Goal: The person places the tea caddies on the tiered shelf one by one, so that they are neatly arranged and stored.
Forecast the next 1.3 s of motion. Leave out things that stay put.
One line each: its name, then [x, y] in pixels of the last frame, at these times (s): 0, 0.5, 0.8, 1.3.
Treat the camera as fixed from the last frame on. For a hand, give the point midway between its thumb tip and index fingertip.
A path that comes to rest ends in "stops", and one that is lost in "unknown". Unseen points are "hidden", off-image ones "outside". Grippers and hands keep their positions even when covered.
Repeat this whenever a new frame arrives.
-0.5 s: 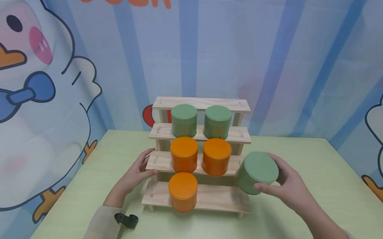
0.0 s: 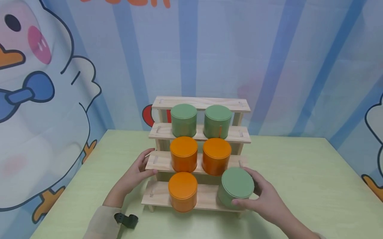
green round tea caddy: [236, 188] [224, 193] [219, 193] [217, 193]
right hand: [231, 177] [218, 183] [213, 184] [211, 183]

